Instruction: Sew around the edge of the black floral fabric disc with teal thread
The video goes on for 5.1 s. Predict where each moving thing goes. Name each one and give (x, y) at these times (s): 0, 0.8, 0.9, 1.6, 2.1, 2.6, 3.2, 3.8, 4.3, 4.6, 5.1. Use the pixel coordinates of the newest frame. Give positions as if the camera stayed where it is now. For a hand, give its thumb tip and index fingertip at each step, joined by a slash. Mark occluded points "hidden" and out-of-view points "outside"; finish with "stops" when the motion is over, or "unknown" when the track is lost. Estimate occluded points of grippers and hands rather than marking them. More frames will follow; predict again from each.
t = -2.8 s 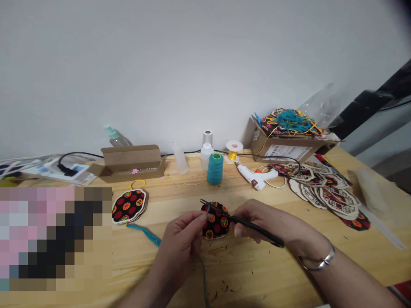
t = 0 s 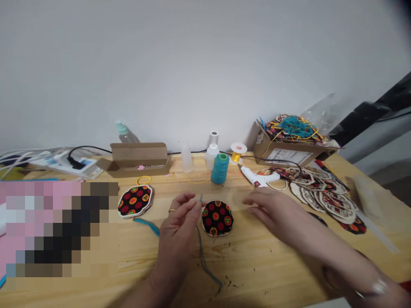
black floral fabric disc: (218, 219) (218, 219) (218, 219) (223, 189) (218, 245) stops
length of teal thread: (202, 250) (195, 249) (196, 248) (197, 241) (196, 238) (197, 239) (202, 209) (207, 205) (197, 205) (203, 259) (205, 209)
left hand: (199, 203)/(205, 202) (195, 202)/(199, 203) (195, 202)/(200, 203) (195, 202)/(197, 198) (195, 203)/(196, 199) (196, 204)/(199, 201) (205, 208)/(206, 206) (208, 210)/(211, 212) (201, 204)/(204, 205) (211, 208)/(216, 219) (209, 206)/(206, 216)

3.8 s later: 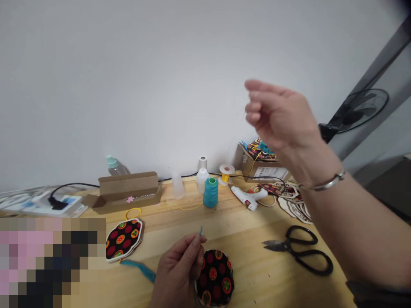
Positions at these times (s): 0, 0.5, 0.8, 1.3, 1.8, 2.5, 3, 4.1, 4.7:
length of teal thread: (200, 234) (190, 236) (200, 299) (199, 239) (196, 234) (203, 228) (199, 228) (195, 226) (198, 229)
left hand: (202, 239)/(205, 241) (194, 234)/(197, 234) (205, 237)/(210, 248) (202, 235)/(201, 247) (198, 231)/(200, 239) (205, 228)/(210, 240) unknown

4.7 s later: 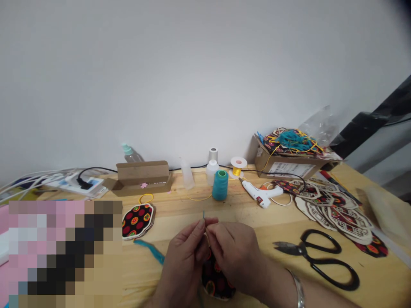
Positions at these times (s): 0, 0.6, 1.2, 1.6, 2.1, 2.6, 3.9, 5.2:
length of teal thread: (204, 221) (204, 221) (210, 221) (214, 228) (225, 215) (237, 222) (214, 230) (200, 221)
left hand: (206, 222)/(215, 220) (206, 220)/(216, 220) (212, 225)/(218, 225) (219, 231)/(224, 242) (212, 227)/(216, 234) (215, 234)/(223, 243) (216, 228)/(222, 233) (200, 220)/(205, 222)
right hand: (212, 236)/(211, 243) (212, 238)/(211, 246) (216, 219)/(212, 215) (214, 227)/(216, 229) (245, 189)/(246, 199) (247, 193)/(247, 200) outside (222, 295)/(220, 268)

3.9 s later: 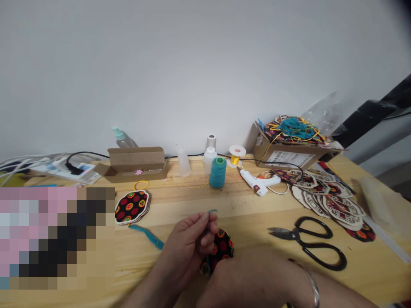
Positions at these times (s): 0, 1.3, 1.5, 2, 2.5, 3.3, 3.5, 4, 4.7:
large black scissors: (306, 238) (306, 238) (306, 238) (306, 238) (306, 238) (305, 239) (305, 239) (280, 228) (258, 229)
black floral fabric disc: (219, 250) (210, 254) (213, 235) (221, 231) stops
length of teal thread: (210, 216) (195, 207) (198, 207) (217, 220) (213, 220) (213, 237) (214, 239) (212, 239) (210, 241)
left hand: (212, 214)/(217, 219) (196, 206)/(200, 208) (197, 208)/(203, 210) (215, 220)/(214, 240) (212, 215)/(203, 240) (214, 216)/(219, 221) (212, 214)/(218, 220) (208, 212)/(216, 217) (206, 207)/(212, 213)
right hand: outside (216, 275)/(215, 251) (216, 252)/(217, 235) (215, 235)/(206, 201) (217, 218)/(218, 223) (314, 234)/(305, 233) (319, 244)/(298, 227) (270, 243)/(267, 228) (240, 234)/(250, 243)

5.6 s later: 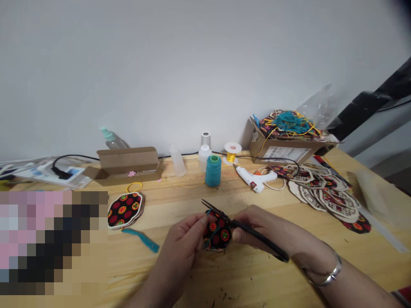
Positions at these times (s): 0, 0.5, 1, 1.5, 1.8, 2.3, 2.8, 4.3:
large black scissors: (245, 228) (244, 228) (243, 227) (263, 231) (300, 230) (302, 224) stops
length of teal thread: (208, 240) (208, 241) (208, 241) (202, 245) (201, 248) (196, 217) (200, 217) (206, 213)
left hand: (209, 213)/(218, 223) (208, 213)/(218, 220) (208, 214)/(217, 219) (196, 207)/(202, 209) (193, 205)/(203, 209) (177, 202)/(206, 204) (179, 203)/(208, 202) (206, 214)/(209, 222)
right hand: (229, 238)/(243, 249) (228, 237)/(241, 248) (228, 238)/(247, 246) (267, 244)/(272, 238) (303, 230)/(307, 235) (299, 222)/(303, 224) (198, 226)/(196, 227) (218, 202)/(217, 207)

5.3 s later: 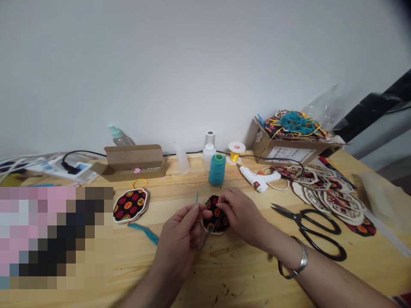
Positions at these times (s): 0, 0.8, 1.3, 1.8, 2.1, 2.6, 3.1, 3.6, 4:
black floral fabric disc: (216, 215) (217, 224) stops
length of teal thread: (198, 205) (198, 206) (204, 205) (203, 205) (202, 204) (200, 202) (201, 203) (214, 208) (216, 212)
left hand: (201, 205)/(205, 208) (203, 206)/(206, 210) (208, 208)/(214, 218) (207, 207)/(213, 215) (205, 206)/(213, 205) (205, 205)/(213, 204) (208, 207)/(213, 206) (217, 215)/(222, 221) (218, 216)/(218, 233)
right hand: (221, 203)/(221, 209) (220, 204)/(220, 209) (216, 212)/(216, 217) (215, 219)/(213, 223) (215, 221)/(214, 226) (215, 222)/(213, 227) (217, 214)/(214, 219) (217, 210)/(218, 217) (220, 204)/(220, 210)

